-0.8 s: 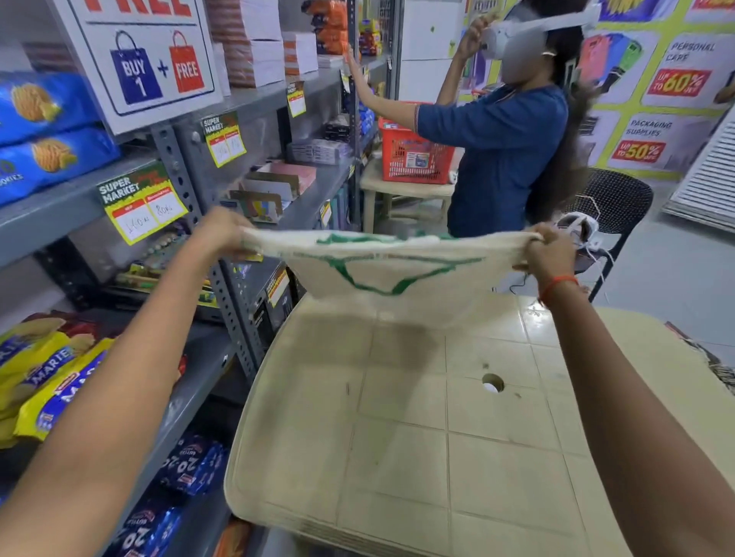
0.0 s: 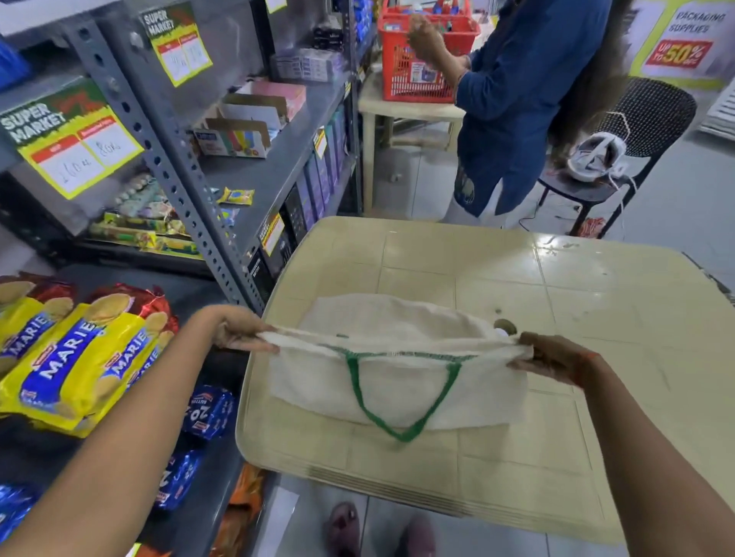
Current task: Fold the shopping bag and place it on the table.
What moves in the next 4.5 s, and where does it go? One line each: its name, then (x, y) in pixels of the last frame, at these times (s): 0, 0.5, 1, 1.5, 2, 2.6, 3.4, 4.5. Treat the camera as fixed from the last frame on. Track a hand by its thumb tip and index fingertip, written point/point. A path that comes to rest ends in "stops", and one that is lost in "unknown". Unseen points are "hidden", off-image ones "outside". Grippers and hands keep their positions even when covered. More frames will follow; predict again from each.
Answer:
white cloth bag with green handles: (396, 368) (400, 348) (406, 354) (411, 367) (411, 376) (437, 343) (417, 379) (374, 367)
left hand: (275, 338)/(274, 350) (340, 340)/(319, 326) (323, 410)/(323, 403) (308, 399)/(331, 379) (328, 412)/(320, 398) (431, 296)/(430, 277) (390, 352)/(384, 353) (346, 395)/(358, 370)
right hand: (514, 344)/(508, 351) (454, 363)/(469, 346) (470, 390)/(468, 385) (360, 496)/(367, 469) (406, 441)/(407, 442) (485, 344)/(504, 340) (454, 382)/(454, 389) (364, 405)/(373, 368)

